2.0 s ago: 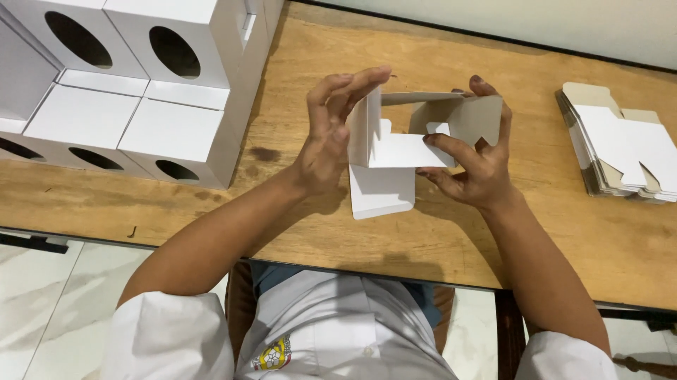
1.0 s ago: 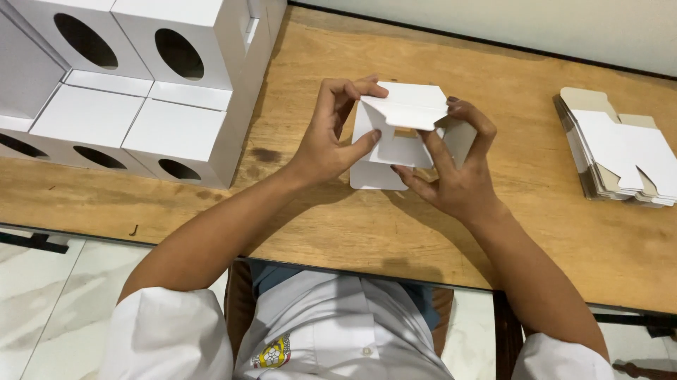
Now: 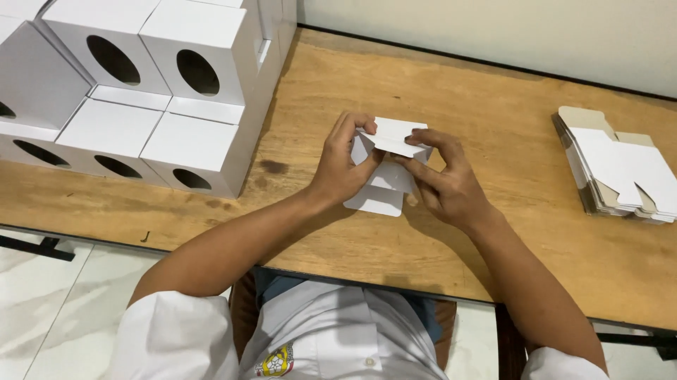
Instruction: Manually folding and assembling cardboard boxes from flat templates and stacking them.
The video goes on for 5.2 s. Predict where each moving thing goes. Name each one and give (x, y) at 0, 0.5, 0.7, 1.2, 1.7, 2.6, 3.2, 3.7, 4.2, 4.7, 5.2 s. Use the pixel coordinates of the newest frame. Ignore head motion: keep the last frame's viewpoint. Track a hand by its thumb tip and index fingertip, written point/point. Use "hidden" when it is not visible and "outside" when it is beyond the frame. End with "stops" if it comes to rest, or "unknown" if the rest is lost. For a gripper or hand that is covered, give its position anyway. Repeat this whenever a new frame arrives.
white cardboard box with oval window: (389, 160) (394, 170) (396, 170) (394, 168) (400, 132) (391, 116) (390, 121) (402, 114) (394, 124) (392, 147) (388, 142)
left hand: (381, 148)/(370, 135) (390, 166)/(390, 146) (385, 166)/(391, 146) (386, 156)/(384, 130) (395, 155)/(373, 119) (396, 165)/(383, 131) (399, 171)/(383, 132) (394, 168)/(381, 135) (383, 149)/(362, 153) (398, 170)/(394, 153) (399, 169)/(397, 143)
right hand: (412, 168)/(394, 161) (412, 166)/(443, 130) (412, 165)/(461, 128) (426, 164)/(409, 147) (447, 156)/(447, 126) (419, 156)/(438, 152) (420, 153)/(433, 147) (419, 153)/(446, 131) (402, 165)/(409, 160) (402, 163)/(404, 152) (403, 159)/(399, 159)

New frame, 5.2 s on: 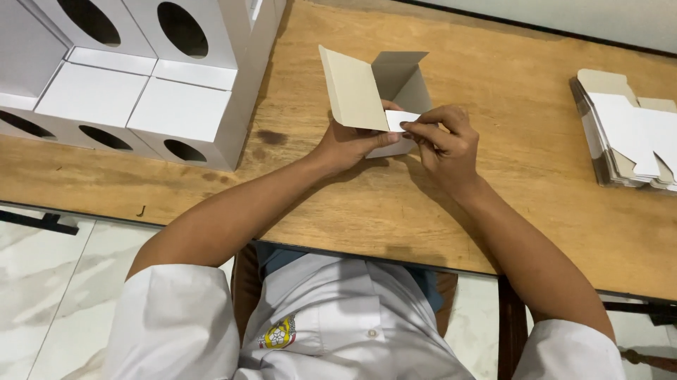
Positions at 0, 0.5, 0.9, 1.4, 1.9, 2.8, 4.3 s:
white cardboard box with oval window: (394, 108) (397, 108) (389, 139) (373, 151) (392, 112) (389, 109) (405, 139)
left hand: (406, 138)/(404, 109) (399, 130)/(399, 108) (363, 107)/(380, 97) (356, 65)/(348, 69) (394, 124)/(378, 111) (395, 127)/(389, 127) (388, 130)/(377, 105)
right hand: (409, 127)/(405, 127) (402, 132)/(403, 129) (467, 128)/(447, 101) (405, 153)/(403, 134) (418, 124)/(420, 118) (414, 121)/(415, 116) (440, 117)/(442, 99)

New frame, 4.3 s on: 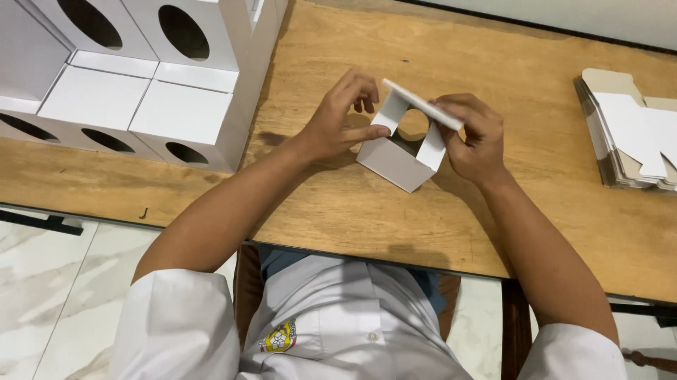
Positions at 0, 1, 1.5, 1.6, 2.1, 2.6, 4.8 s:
left hand: (390, 130)/(379, 105) (391, 153)/(397, 103) (390, 153)/(398, 103) (390, 139)/(399, 104) (391, 135)/(406, 102) (393, 128)/(395, 101) unknown
right hand: (442, 117)/(445, 99) (417, 142)/(413, 128) (413, 145)/(412, 138) (411, 148)/(410, 142) (418, 145)/(409, 142) (446, 135)/(437, 114) unknown

